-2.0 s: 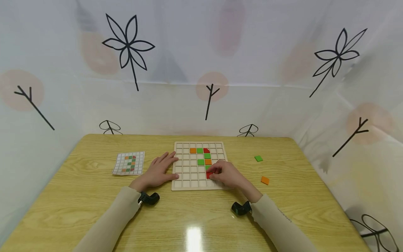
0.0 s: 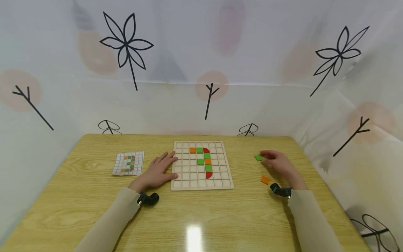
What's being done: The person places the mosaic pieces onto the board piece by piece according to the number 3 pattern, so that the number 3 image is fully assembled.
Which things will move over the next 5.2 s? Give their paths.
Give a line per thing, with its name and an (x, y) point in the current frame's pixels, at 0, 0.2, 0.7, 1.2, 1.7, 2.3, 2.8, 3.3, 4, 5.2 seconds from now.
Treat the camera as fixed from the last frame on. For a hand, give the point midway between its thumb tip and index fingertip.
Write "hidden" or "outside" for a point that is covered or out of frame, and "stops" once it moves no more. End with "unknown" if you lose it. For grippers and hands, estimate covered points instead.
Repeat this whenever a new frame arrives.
green square mosaic tile: (258, 157) (259, 158) (258, 158) (258, 158) (258, 158) (258, 157) (256, 158) (241, 163) (217, 173) (202, 178)
right hand: (267, 156) (265, 157) (264, 158) (264, 158) (263, 158) (264, 158) (261, 158) (247, 163) (222, 174) (208, 179)

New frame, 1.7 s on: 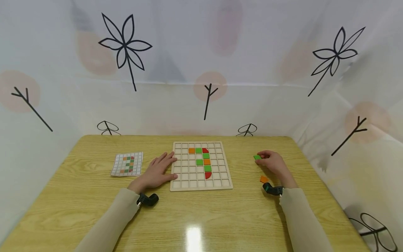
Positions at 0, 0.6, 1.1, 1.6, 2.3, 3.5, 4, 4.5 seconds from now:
green square mosaic tile: (257, 157) (257, 157) (254, 158) (240, 163) (216, 173) (202, 178) stops
right hand: (262, 158) (263, 158) (260, 158) (246, 163) (221, 174) (207, 179) stops

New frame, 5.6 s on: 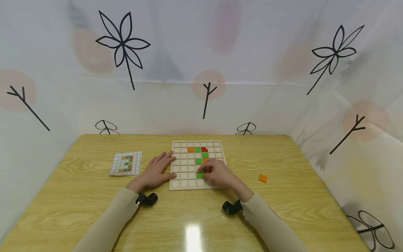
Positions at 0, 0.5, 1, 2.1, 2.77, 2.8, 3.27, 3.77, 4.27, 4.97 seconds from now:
orange square mosaic tile: (263, 178) (263, 178) (263, 178) (263, 178) (262, 178) (263, 178) (263, 178) (263, 177) (261, 172) (254, 170)
right hand: (206, 175) (210, 173) (230, 166) (266, 171) (268, 177) (268, 177) (268, 178) (268, 178) (270, 173) (261, 169)

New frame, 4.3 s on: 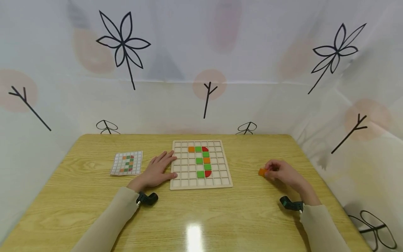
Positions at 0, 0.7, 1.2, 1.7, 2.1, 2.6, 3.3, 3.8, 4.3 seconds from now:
orange square mosaic tile: (262, 172) (255, 170) (239, 167) (223, 169) (211, 170) (198, 174) (195, 175) (193, 175) hidden
right hand: (271, 172) (262, 168) (245, 167) (229, 171) (216, 172) (204, 175) (201, 177) (200, 177) unknown

